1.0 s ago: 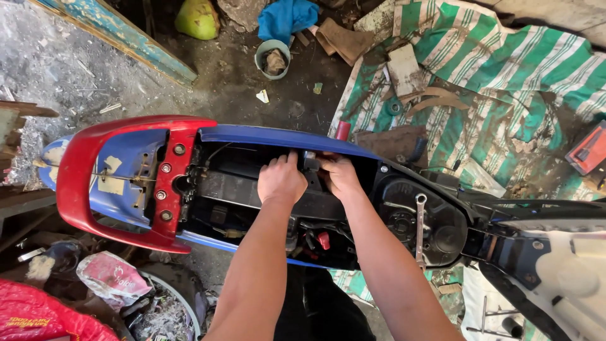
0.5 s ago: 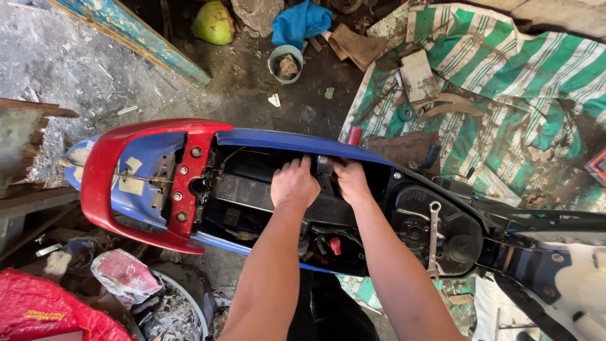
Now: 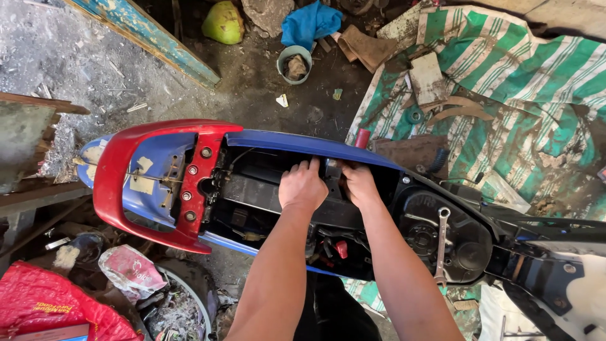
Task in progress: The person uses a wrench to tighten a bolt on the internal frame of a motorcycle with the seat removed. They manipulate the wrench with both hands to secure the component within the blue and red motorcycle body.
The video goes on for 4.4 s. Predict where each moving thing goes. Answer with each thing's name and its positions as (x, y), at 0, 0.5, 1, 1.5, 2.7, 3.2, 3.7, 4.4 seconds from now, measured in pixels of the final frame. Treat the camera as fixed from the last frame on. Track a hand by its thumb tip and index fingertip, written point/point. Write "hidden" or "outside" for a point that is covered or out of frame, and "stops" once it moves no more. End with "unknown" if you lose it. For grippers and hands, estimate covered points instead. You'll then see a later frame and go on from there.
left hand: (313, 177)/(315, 161) (313, 177)/(315, 161) (313, 177)/(315, 161) (312, 177)/(315, 161) (303, 181)/(301, 163) (302, 178)/(301, 160) (302, 177)/(302, 160) (309, 177)/(316, 155)
right hand: (338, 161)/(338, 154) (340, 163)/(338, 162) (334, 165)/(337, 155) (334, 166)/(341, 159) (448, 278)/(454, 271) (449, 277)/(459, 275) (455, 282)/(465, 277) outside

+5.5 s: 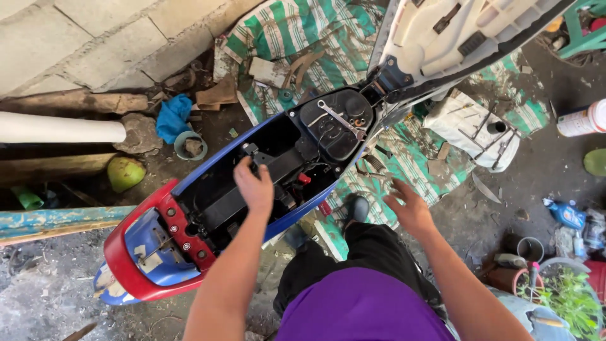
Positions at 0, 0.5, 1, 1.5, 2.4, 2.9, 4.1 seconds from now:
left hand: (262, 168)/(249, 158) (318, 159)/(338, 157) (353, 158)/(358, 171) (367, 166)/(368, 167) (334, 131)/(331, 119) (349, 132)/(342, 108) (343, 223)/(334, 211)
right hand: (385, 198)/(395, 183) (350, 155)/(347, 165) (376, 189)/(352, 185) (410, 176)/(364, 179) (409, 213)/(410, 211) (419, 213)/(419, 213) (401, 214)/(411, 208)

